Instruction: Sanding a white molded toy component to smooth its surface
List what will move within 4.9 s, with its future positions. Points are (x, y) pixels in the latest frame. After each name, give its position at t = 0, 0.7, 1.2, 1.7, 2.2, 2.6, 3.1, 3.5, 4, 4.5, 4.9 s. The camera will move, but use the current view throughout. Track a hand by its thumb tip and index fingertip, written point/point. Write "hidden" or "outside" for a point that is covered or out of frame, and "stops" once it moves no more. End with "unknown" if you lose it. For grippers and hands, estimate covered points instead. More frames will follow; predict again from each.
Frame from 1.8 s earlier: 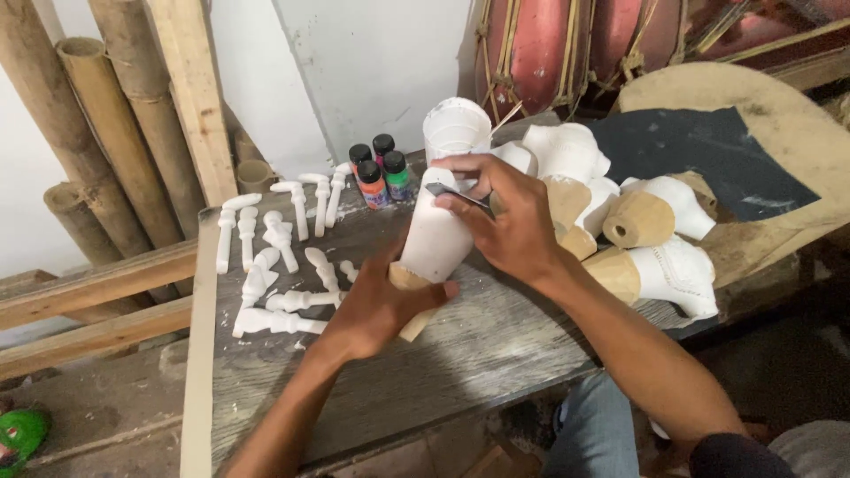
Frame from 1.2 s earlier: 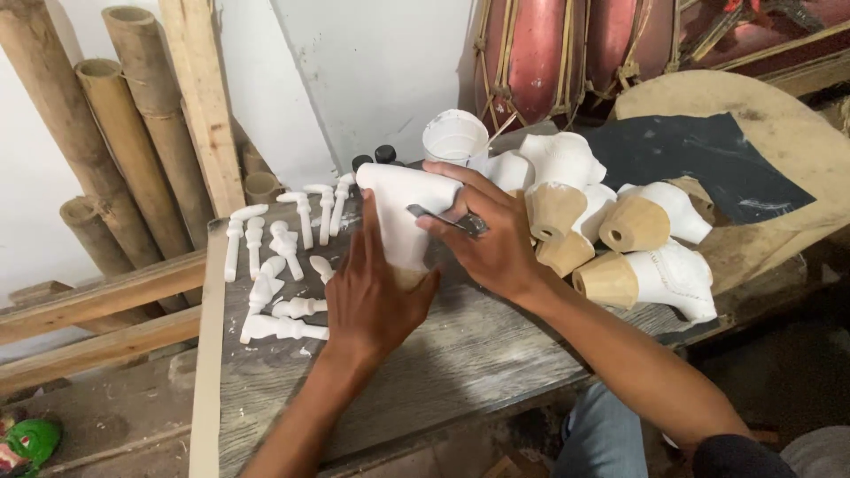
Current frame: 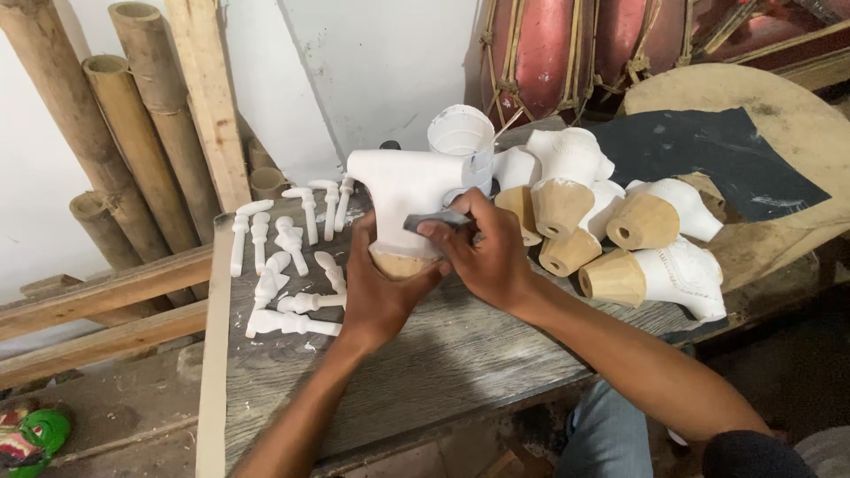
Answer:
white-coated wooden puppet torso: (408, 212) (403, 216) (409, 218) (403, 214) (409, 215) (419, 219) (426, 222) (424, 223) (416, 218) (420, 223) (423, 223)
small folded gray sandpaper: (436, 223) (438, 222) (441, 229) (436, 235) (428, 240) (424, 242) (439, 225) (451, 202) (461, 191) (447, 208) (448, 201)
left hand: (456, 269)/(398, 213) (457, 274)/(416, 228) (452, 280)/(427, 241) (446, 274)/(413, 221) (438, 266)/(394, 201) (438, 270)/(383, 200) (444, 277)/(391, 199) (447, 280)/(391, 201) (441, 275)/(378, 197) (443, 280)/(386, 203) (448, 283)/(391, 203)
right hand: (426, 224)/(452, 227) (428, 222)/(449, 220) (433, 228)/(456, 233) (423, 237)/(448, 241) (420, 238)/(438, 245) (424, 242)/(442, 251) (433, 229)/(459, 242) (450, 200)/(475, 218) (451, 197)/(481, 213) (430, 215)/(458, 233) (441, 206)/(472, 220)

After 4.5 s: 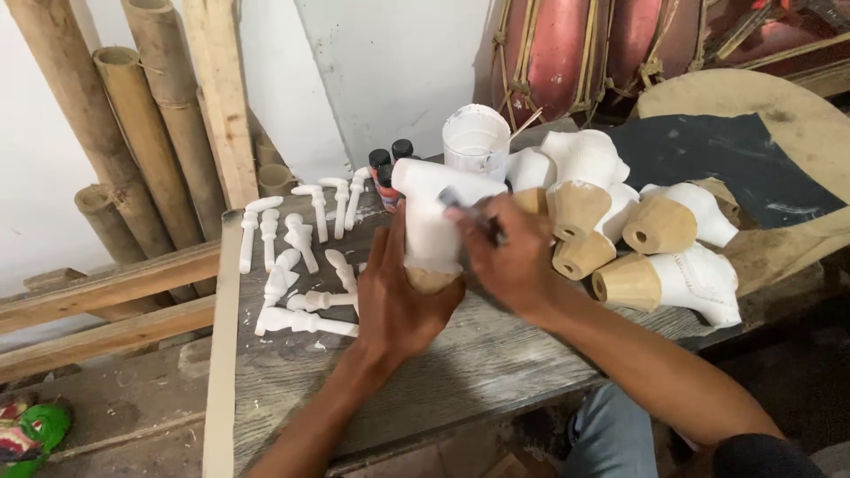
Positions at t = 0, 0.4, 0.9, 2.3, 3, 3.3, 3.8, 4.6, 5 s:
white-coated wooden puppet torso: (436, 223) (438, 224) (435, 224) (432, 219) (428, 217) (421, 216) (418, 215) (427, 215) (432, 218)
small folded gray sandpaper: (464, 208) (465, 202) (451, 214) (428, 257) (450, 216) (428, 255) stops
left hand: (456, 281)/(402, 202) (461, 284)/(407, 203) (452, 278)/(398, 197) (442, 277)/(391, 203) (448, 272)/(388, 199) (439, 271)/(381, 195) (438, 270)/(378, 195) (438, 270)/(385, 198) (450, 275)/(393, 198)
right hand: (446, 215)/(474, 234) (458, 207)/(488, 221) (452, 220)/(471, 231) (436, 257)/(445, 265) (451, 216)/(476, 231) (425, 252)/(444, 266) (428, 249)/(450, 264) (434, 250)/(443, 261) (428, 250)/(441, 265)

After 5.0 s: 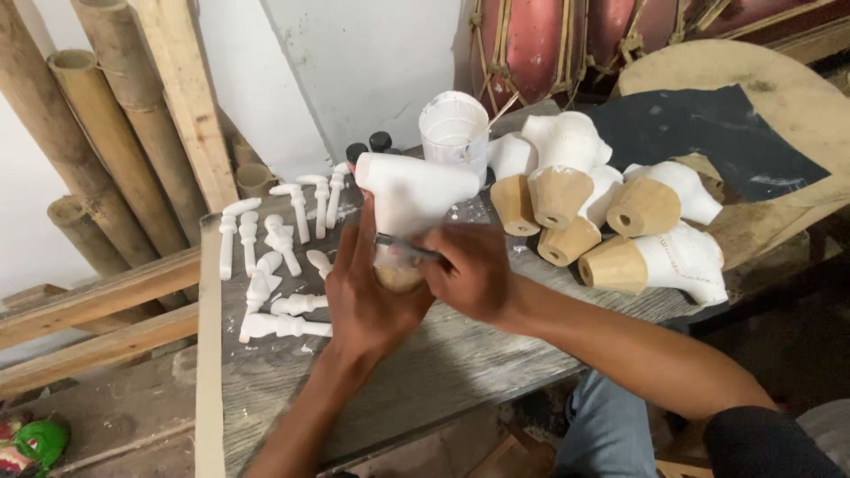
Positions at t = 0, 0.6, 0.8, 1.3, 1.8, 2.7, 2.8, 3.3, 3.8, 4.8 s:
white-coated wooden puppet torso: (409, 212) (400, 215) (394, 216) (381, 213) (402, 224) (405, 226) (410, 228) (412, 230) (408, 229) (415, 237)
small folded gray sandpaper: (405, 248) (466, 204) (454, 204) (428, 226) (432, 234) (447, 221) (445, 212) (450, 214) (437, 231) (456, 209)
left hand: (432, 270)/(367, 195) (444, 254)/(366, 192) (426, 245)/(395, 212) (413, 239)/(399, 223) (431, 258)/(400, 216) (435, 262)/(385, 207) (433, 265)/(383, 207) (438, 268)/(394, 212) (437, 254)/(390, 209) (408, 261)/(397, 212)
right hand: (406, 246)/(421, 261) (467, 191)/(461, 187) (459, 201)/(453, 186) (433, 233)/(429, 219) (414, 244)/(418, 197) (416, 218)/(441, 215) (427, 205)/(459, 202) (422, 215)/(451, 212) (410, 234)/(448, 226) (443, 197)/(471, 202)

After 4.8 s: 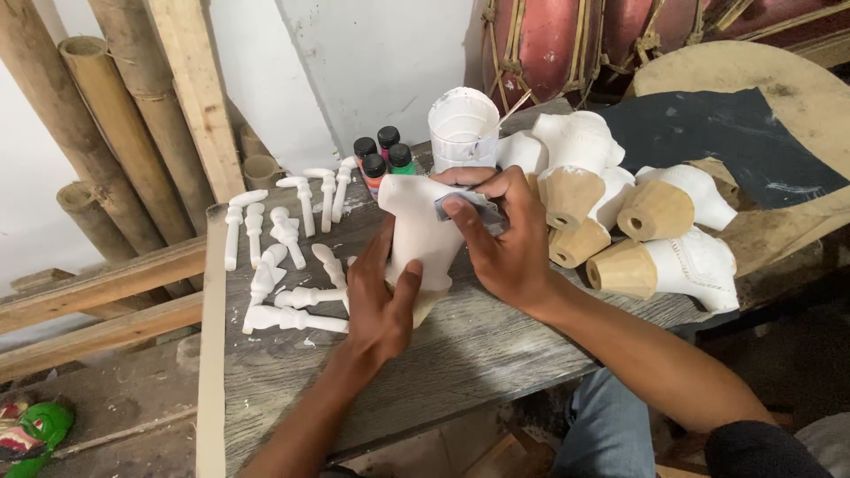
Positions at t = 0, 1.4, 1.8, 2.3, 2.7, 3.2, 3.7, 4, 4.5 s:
white-coated wooden puppet torso: (422, 236) (425, 237) (429, 240) (425, 240) (417, 240) (405, 236) (405, 235) (404, 234) (416, 239)
small folded gray sandpaper: (465, 208) (458, 209) (464, 205) (456, 214) (437, 230) (426, 216) (425, 213) (423, 236) (421, 214)
left hand: (414, 260)/(404, 210) (445, 256)/(406, 211) (448, 266)/(403, 209) (446, 262)/(401, 205) (448, 263)/(401, 202) (443, 258)/(391, 201) (443, 260)/(392, 206) (437, 259)/(397, 201) (445, 264)/(398, 204)
right hand: (453, 196)/(481, 202) (446, 203)/(479, 215) (458, 197)/(486, 215) (426, 211)/(463, 226) (424, 226)/(454, 225) (399, 217)/(441, 215) (398, 213)/(435, 214) (392, 254)/(417, 237) (404, 203)/(445, 215)

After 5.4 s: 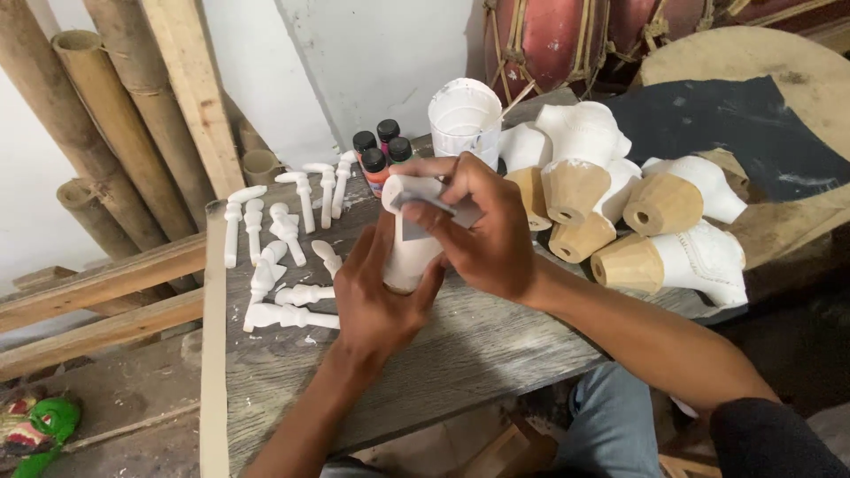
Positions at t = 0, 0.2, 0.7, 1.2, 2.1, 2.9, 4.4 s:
white-coated wooden puppet torso: (413, 234) (409, 233) (408, 234) (399, 222) (396, 249) stops
small folded gray sandpaper: (421, 212) (419, 226) (423, 218) (471, 151) (452, 210) (438, 225) (440, 241)
left hand: (442, 256)/(400, 200) (439, 253)/(404, 206) (439, 252)/(394, 197) (426, 244)/(390, 210) (433, 256)/(407, 274) (441, 263)/(419, 281) (435, 261)/(355, 205)
right hand: (403, 205)/(444, 216) (389, 222)/(432, 220) (393, 214)/(436, 213) (478, 153)/(495, 147) (431, 201)/(456, 200) (404, 220)/(433, 223) (434, 233)/(447, 244)

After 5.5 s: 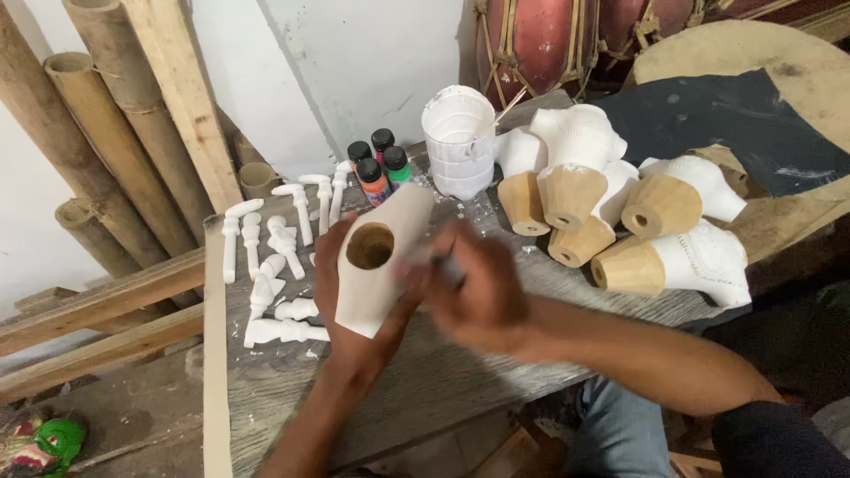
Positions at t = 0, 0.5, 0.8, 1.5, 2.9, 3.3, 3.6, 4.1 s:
small folded gray sandpaper: (438, 268) (421, 269) (457, 201) (421, 274) (434, 229) (438, 236) (445, 226) (457, 212)
left hand: (418, 278)/(338, 220) (410, 276)/(345, 218) (424, 265)/(351, 217) (436, 270)/(366, 222) (427, 270)/(410, 299) (426, 274)/(405, 316) (422, 267)/(400, 316) (419, 273)/(403, 320)
right hand: (403, 261)/(429, 261) (392, 267)/(410, 263) (425, 199)/(451, 207) (396, 278)/(417, 267) (394, 228)/(425, 225) (402, 233)/(434, 232) (408, 224)/(433, 224) (437, 205)/(463, 213)

